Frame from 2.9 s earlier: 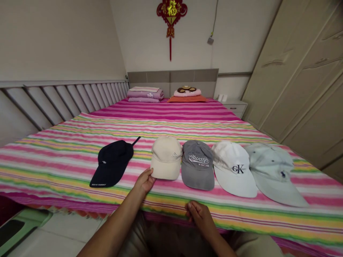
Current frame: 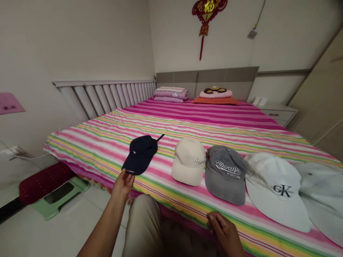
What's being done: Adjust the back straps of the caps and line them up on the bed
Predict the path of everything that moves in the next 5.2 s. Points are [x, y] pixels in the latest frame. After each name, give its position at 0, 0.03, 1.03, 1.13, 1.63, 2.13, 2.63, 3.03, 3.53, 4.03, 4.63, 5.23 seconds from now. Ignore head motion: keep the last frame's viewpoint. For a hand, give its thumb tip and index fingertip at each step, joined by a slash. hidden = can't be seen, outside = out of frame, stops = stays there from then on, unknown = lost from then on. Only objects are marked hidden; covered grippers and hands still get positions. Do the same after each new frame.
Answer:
dark navy cap: [140, 154] [141, 154] [196, 205] [202, 220] [230, 246] [232, 252] outside outside outside outside outside outside
right hand: [209, 214]/[209, 224] [209, 214]/[209, 224] [223, 213]/[211, 190] [229, 218]/[218, 195] outside/[254, 222] outside/[262, 240] outside/[275, 256] outside outside/[271, 248] outside outside/[255, 227] [239, 220]/[240, 223]

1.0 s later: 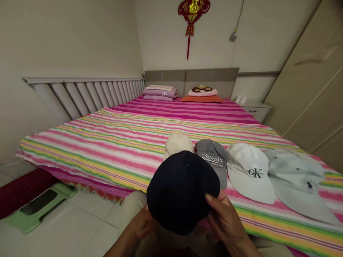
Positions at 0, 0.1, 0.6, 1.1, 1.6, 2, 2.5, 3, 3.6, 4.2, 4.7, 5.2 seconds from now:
dark navy cap: [183, 191] [189, 203] [212, 222] [213, 226] [216, 233] [217, 237] [217, 238] [216, 241] [215, 244] [218, 246] [216, 242] [215, 237]
right hand: [204, 194]/[196, 177] [209, 197]/[202, 181] [249, 225]/[232, 200] [267, 239]/[237, 213] [262, 235]/[246, 223] [263, 238]/[248, 229] [256, 225]/[242, 217] [258, 236]/[245, 226] [264, 234]/[230, 202] [217, 197]/[219, 200] [217, 191]/[218, 198] [223, 185]/[221, 198]

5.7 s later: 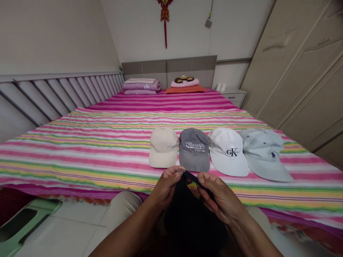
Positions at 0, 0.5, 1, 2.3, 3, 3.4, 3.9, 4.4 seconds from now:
left hand: [182, 174]/[184, 171] [184, 178]/[183, 171] [185, 180]/[184, 172] [185, 181]/[186, 175] [186, 186]/[187, 179] [184, 185]/[189, 180] [187, 180]/[188, 180] [187, 185]/[184, 188]
right hand: [198, 174]/[201, 185] [196, 176]/[200, 188] [192, 179]/[194, 187] [193, 174]/[194, 181] [191, 185]/[196, 181] [191, 185]/[197, 180] [192, 184]/[198, 181] [194, 184]/[197, 180]

